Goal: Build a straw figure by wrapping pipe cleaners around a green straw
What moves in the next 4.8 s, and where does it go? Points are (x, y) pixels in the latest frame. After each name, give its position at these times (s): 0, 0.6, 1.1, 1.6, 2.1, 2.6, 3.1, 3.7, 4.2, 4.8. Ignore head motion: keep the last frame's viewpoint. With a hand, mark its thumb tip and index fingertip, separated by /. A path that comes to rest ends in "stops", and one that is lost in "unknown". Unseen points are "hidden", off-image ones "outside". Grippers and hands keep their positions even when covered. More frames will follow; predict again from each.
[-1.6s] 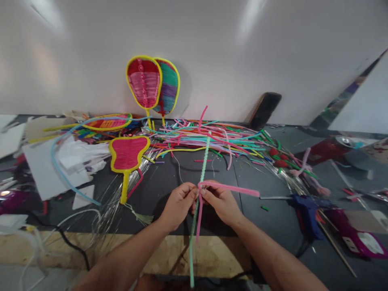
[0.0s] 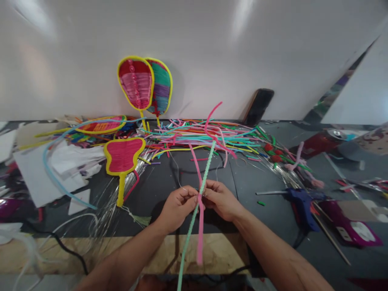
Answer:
green straw figure with pink and red pipe cleaners: (202, 191) (194, 183) (194, 183) (195, 185) (195, 183) (195, 182) (196, 182) (194, 181) (195, 181) (191, 181)
left hand: (203, 197)/(199, 200) (194, 188)/(194, 189) (195, 189)/(194, 190) (195, 188)/(195, 191) (196, 188)/(196, 191) (197, 188)/(196, 190) (197, 188)/(194, 190) stops
right hand: (198, 191)/(202, 195) (197, 190)/(199, 194) (196, 196)/(194, 196) (200, 187)/(200, 185) (197, 189)/(200, 190) (196, 187)/(201, 191) (198, 187)/(201, 190) (198, 187)/(202, 190) (197, 187)/(201, 190) (196, 188)/(198, 186)

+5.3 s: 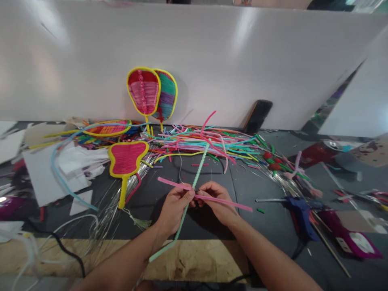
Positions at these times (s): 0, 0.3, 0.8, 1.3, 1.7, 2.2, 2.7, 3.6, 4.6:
green straw figure with pink and red pipe cleaners: (195, 185) (196, 186) (195, 189) (195, 190) (195, 191) (195, 190) (200, 199) (206, 202) (207, 205)
left hand: (197, 191)/(194, 193) (198, 194)/(196, 193) (195, 196)/(195, 196) (197, 198)/(195, 199) (196, 199)/(193, 200) (197, 195)/(192, 201) (201, 206)/(194, 210) (205, 211)/(197, 213) (205, 214)/(199, 217)
right hand: (197, 194)/(200, 194) (199, 193)/(202, 192) (200, 197)/(202, 195) (200, 198)/(202, 198) (198, 197)/(202, 200) (197, 198)/(200, 200) (250, 163)/(246, 161) (243, 166)/(238, 166) (237, 169)/(234, 169)

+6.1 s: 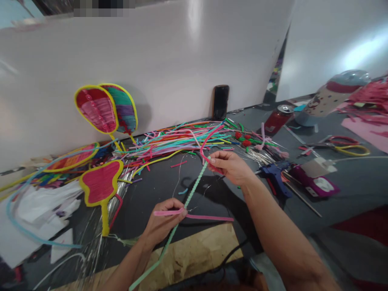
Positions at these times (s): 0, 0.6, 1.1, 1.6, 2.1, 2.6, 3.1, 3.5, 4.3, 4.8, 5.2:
green straw figure with pink and red pipe cleaners: (187, 204) (186, 204) (188, 208) (190, 210) (188, 206) (186, 201) (186, 200) (186, 201) (188, 207) (184, 248) (181, 255)
left hand: (187, 210)/(183, 214) (187, 210)/(182, 214) (190, 217)/(186, 220) (191, 221)/(188, 220) (189, 211)/(186, 215) (186, 206)/(183, 211) (187, 205)/(183, 210) (187, 206)/(183, 211) (191, 213)/(186, 214) (178, 204)/(181, 195) (185, 204)/(183, 197)
right hand: (210, 161)/(211, 160) (210, 162)/(210, 159) (209, 164)/(209, 161) (208, 165)/(208, 161) (209, 163)/(209, 158) (209, 160)/(208, 157) (209, 158)/(208, 155) (211, 160)/(210, 157) (210, 162)/(209, 159) (192, 189)/(191, 188) (184, 201)/(187, 191)

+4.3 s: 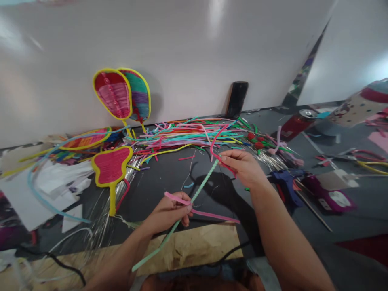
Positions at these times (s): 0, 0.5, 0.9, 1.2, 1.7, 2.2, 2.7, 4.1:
green straw figure with pink and red pipe cleaners: (193, 200) (187, 238) (183, 244) (179, 245) (179, 244) (179, 244) (177, 244) (173, 239)
left hand: (196, 206)/(190, 206) (184, 196)/(187, 187) (191, 197)/(189, 190) (188, 195)/(186, 192) (188, 198)/(185, 190) (188, 198)/(186, 192) (185, 189)/(182, 190) (184, 194)/(182, 187)
right hand: (221, 159)/(220, 156) (201, 183)/(199, 182) (190, 194)/(194, 185) (189, 194)/(188, 188) (192, 192)/(190, 196) (193, 194)/(190, 197) (190, 190)/(188, 189) (185, 192)/(182, 190)

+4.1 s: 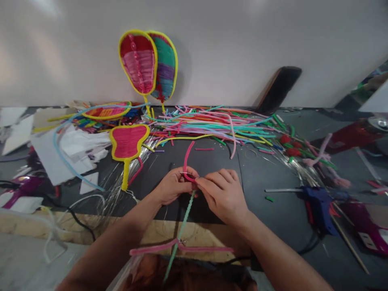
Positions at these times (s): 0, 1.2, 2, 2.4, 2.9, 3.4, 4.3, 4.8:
right hand: (200, 185)/(197, 181) (194, 194)/(190, 187) (207, 203)/(189, 197) (205, 182)/(204, 182) (207, 181)/(205, 181) (204, 183)/(199, 179) (199, 190)/(197, 191) (212, 178)/(210, 181)

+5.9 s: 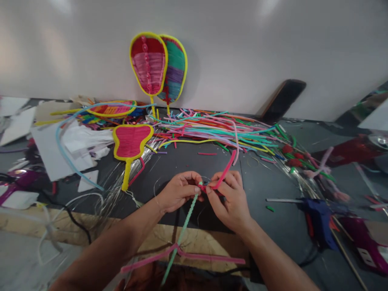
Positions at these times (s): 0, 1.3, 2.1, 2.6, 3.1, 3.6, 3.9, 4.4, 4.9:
right hand: (210, 188)/(207, 189) (216, 186)/(216, 190) (218, 185)/(213, 185) (219, 182)/(217, 185) (211, 192)/(208, 194) (203, 206)/(199, 208) (200, 202)/(205, 199) (210, 191)/(212, 196) (217, 188)/(217, 191)

